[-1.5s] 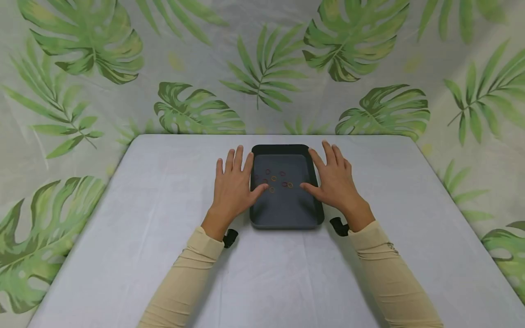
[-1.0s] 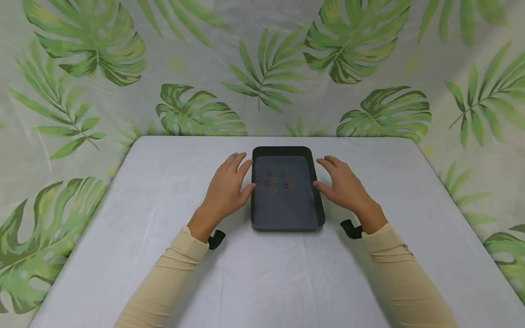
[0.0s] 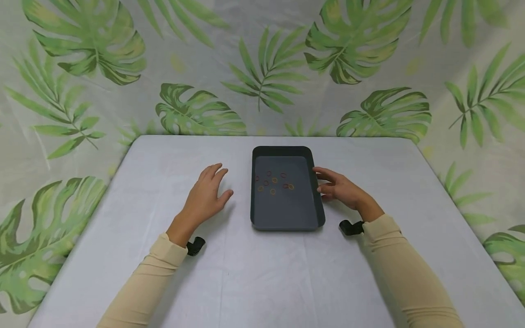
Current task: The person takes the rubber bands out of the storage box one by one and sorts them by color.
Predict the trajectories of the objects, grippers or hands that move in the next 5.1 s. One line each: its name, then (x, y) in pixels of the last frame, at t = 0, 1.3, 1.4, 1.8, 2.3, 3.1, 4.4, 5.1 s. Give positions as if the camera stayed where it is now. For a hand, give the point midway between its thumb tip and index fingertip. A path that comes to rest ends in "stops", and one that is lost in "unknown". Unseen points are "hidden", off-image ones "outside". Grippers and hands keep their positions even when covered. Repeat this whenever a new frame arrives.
left hand: (233, 180) (261, 164) (266, 163) (272, 165) (268, 164) (296, 177) (294, 186) (290, 184)

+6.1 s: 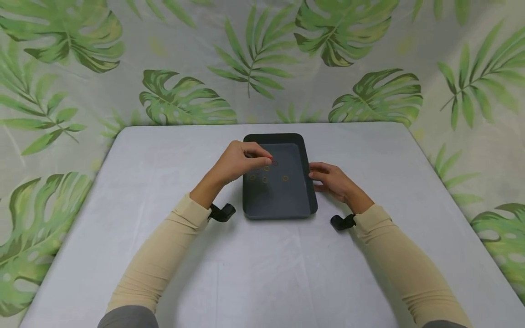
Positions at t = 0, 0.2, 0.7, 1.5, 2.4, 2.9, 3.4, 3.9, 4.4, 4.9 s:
red rubber band: (272, 160) (260, 159) (247, 163) (208, 164) (197, 167) (192, 169) stops
left hand: (275, 161) (264, 161) (252, 165) (213, 166) (200, 166) (196, 167) (195, 167) (194, 167) (190, 166) (186, 163)

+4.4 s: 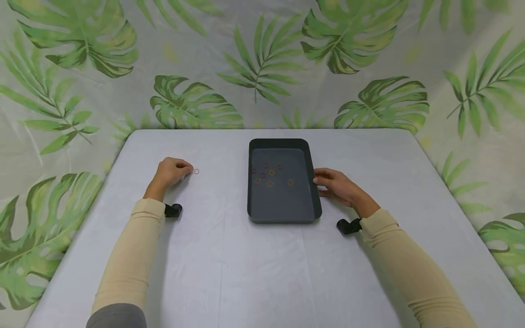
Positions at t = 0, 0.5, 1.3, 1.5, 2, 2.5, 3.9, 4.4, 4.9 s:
red rubber band: (281, 168) (281, 168) (281, 168) (281, 168) (281, 168) (281, 168) (290, 158) (282, 157) (257, 161)
left hand: (197, 169) (193, 166) (237, 148) (262, 145) (288, 155) (282, 162) (293, 157) (283, 160) (259, 163)

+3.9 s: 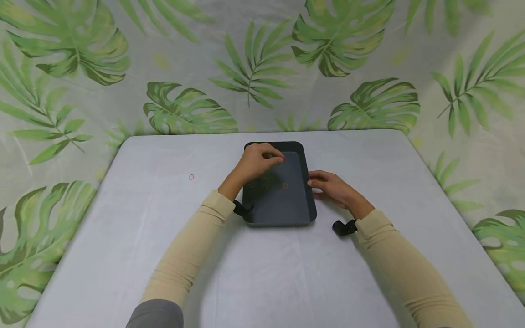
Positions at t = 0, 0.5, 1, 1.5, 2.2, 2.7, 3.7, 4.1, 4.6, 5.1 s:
red rubber band: (284, 160) (274, 160) (250, 165) (218, 160) (195, 161) (200, 165) (200, 171) stops
left hand: (286, 160) (276, 163) (252, 167) (222, 160) (199, 161) (204, 165) (203, 170) stops

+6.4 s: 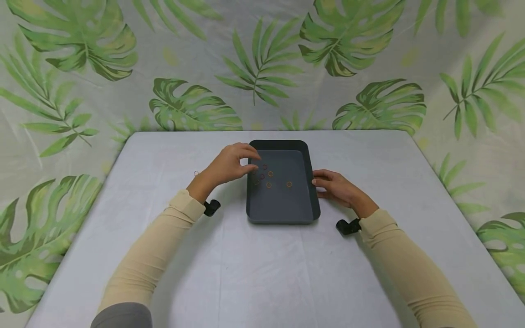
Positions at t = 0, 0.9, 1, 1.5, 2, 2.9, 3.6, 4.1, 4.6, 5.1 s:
red rubber band: (265, 167) hidden hidden hidden hidden hidden (278, 155) (251, 163) (205, 174) (187, 174)
left hand: (263, 165) (269, 164) (269, 165) (270, 166) (269, 165) (268, 168) (280, 160) (254, 164) (211, 174) (194, 172)

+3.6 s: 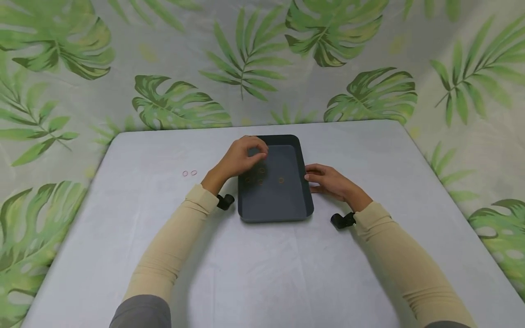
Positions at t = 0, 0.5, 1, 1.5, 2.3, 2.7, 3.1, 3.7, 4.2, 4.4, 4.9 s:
red rubber band: (267, 152) (240, 162) (192, 176) (175, 176) (172, 173) (174, 172) stops
left hand: (270, 156) (242, 163) (198, 174) (182, 173) (175, 170) stops

